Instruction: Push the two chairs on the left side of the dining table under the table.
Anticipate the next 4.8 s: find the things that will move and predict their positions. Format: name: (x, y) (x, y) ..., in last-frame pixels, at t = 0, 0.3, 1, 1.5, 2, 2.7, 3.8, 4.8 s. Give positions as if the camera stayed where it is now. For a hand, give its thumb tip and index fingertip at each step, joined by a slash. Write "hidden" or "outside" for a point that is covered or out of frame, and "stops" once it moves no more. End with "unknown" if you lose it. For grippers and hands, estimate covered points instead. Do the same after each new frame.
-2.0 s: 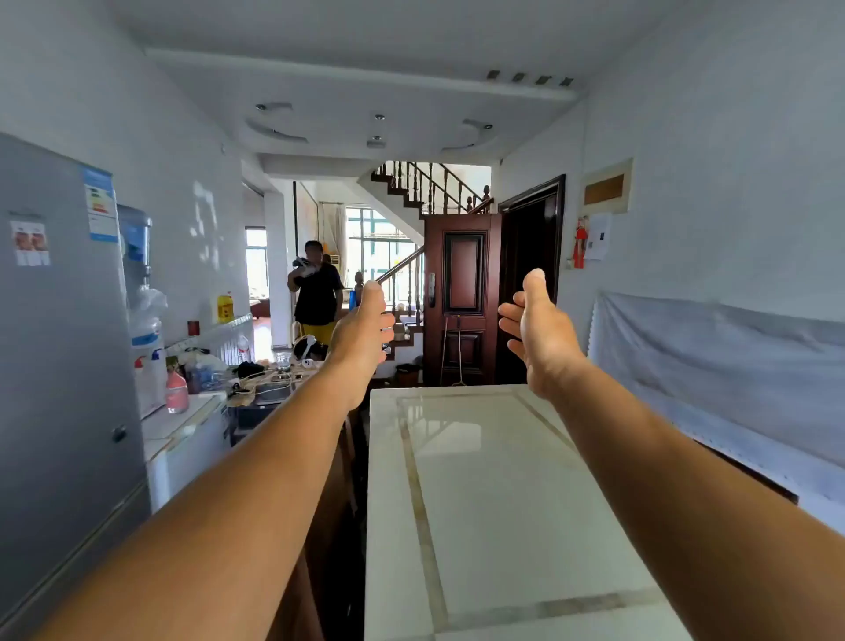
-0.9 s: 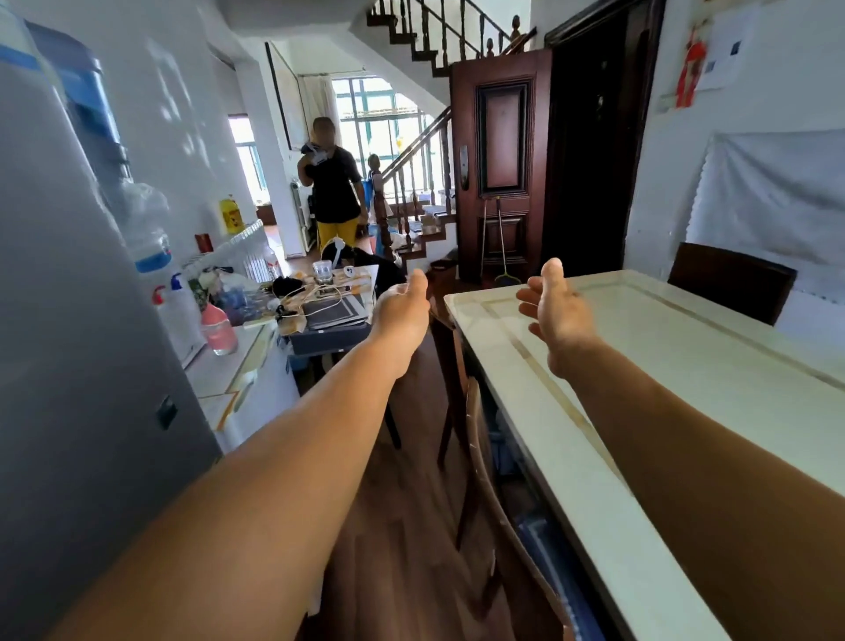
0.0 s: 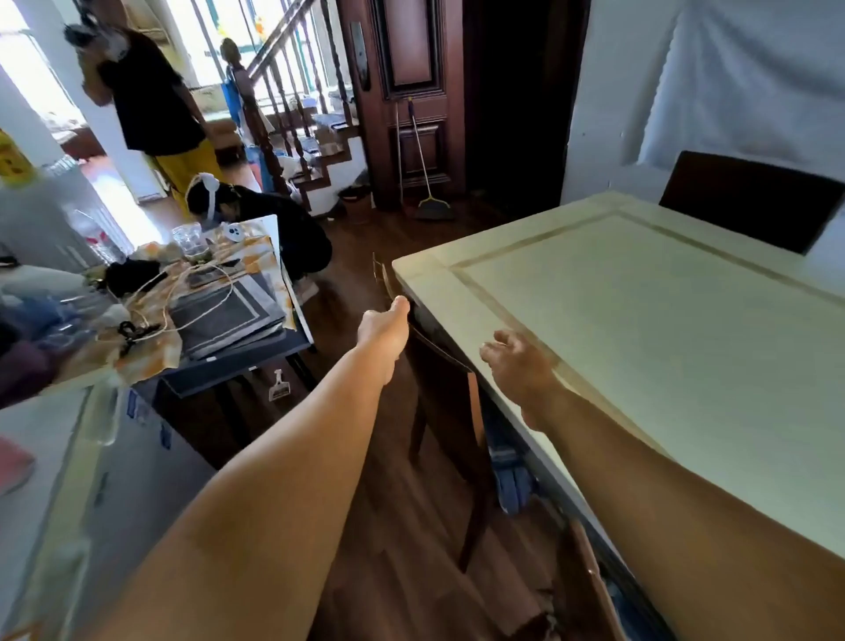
wooden chair with blue cushion: (449, 403) (449, 403) (442, 414) (392, 409) (343, 447) (333, 456) stops
wooden chair with blue cushion: (590, 597) (590, 597) (590, 597) (590, 597) (590, 597) (590, 597) (590, 597) outside
left hand: (398, 294)/(387, 317) (410, 302)/(404, 317) (408, 333)/(398, 323) (327, 370)/(316, 355) (224, 424)/(223, 409) (177, 421)/(130, 418) outside outside
right hand: (482, 346)/(486, 337) (424, 353)/(443, 329) (433, 370)/(423, 359) (341, 419)/(343, 410) (232, 501)/(241, 479) (167, 514)/(224, 483) outside outside

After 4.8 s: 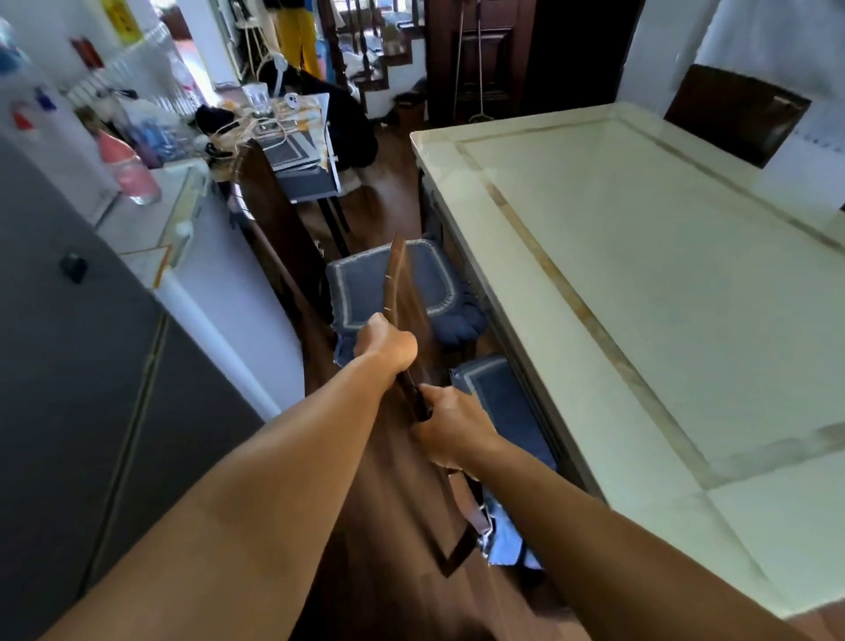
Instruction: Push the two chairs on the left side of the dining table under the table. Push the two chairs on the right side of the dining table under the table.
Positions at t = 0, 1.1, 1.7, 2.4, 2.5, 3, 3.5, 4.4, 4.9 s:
wooden chair with blue cushion: (456, 430) (358, 427) (372, 427) (372, 427) (372, 427) hidden hidden hidden hidden
left hand: (395, 338)/(394, 328) (217, 399)/(220, 382) (345, 291)/(352, 304) outside outside outside outside outside outside
right hand: (407, 422)/(403, 409) (193, 503)/(222, 464) (437, 339)/(427, 366) outside outside outside outside outside outside

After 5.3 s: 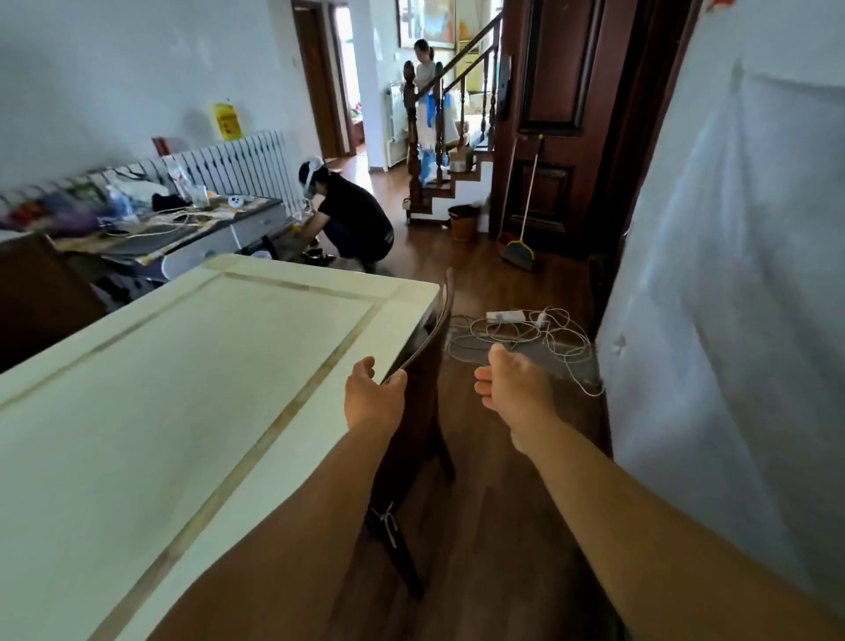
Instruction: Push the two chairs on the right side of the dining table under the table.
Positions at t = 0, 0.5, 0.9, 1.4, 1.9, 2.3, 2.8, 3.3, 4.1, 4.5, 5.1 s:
wooden chair with blue cushion: (416, 410) (415, 397) (420, 392) (448, 395) (514, 440) (558, 451) (552, 462) stops
left hand: (400, 367)/(369, 355) (408, 382)/(411, 382) (408, 380)/(415, 379) (463, 387)/(466, 384) (586, 421)/(586, 417) (680, 445)/(668, 431) (714, 444)/(665, 419) (613, 416)/(597, 414) outside/(151, 626) outside outside
right hand: (495, 343)/(484, 356) (435, 320)/(453, 325) (427, 339)/(443, 325) (473, 346)/(479, 331) (581, 361)/(587, 347) (658, 370)/(660, 357) (668, 356)/(694, 359) (715, 346)/(699, 356) (299, 546)/(340, 524) outside/(251, 634) outside

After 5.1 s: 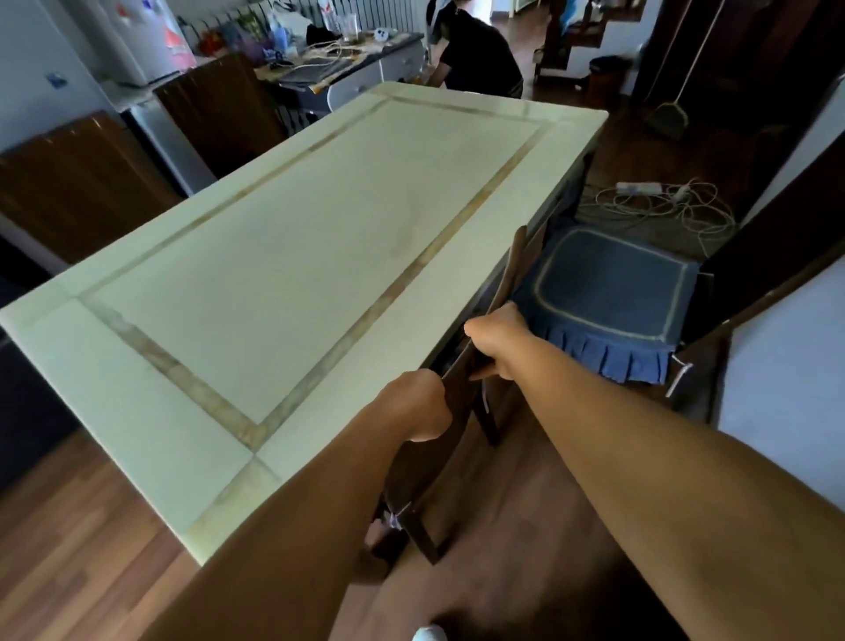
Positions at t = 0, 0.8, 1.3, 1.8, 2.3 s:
wooden chair with blue cushion: (446, 423) (530, 442) (667, 534) (746, 580) (763, 600)
left hand: (438, 408)/(438, 414) (570, 478)/(562, 468) outside/(824, 634) outside outside
right hand: (469, 337)/(487, 314) (587, 380)/(588, 363) (820, 485)/(828, 448) outside outside

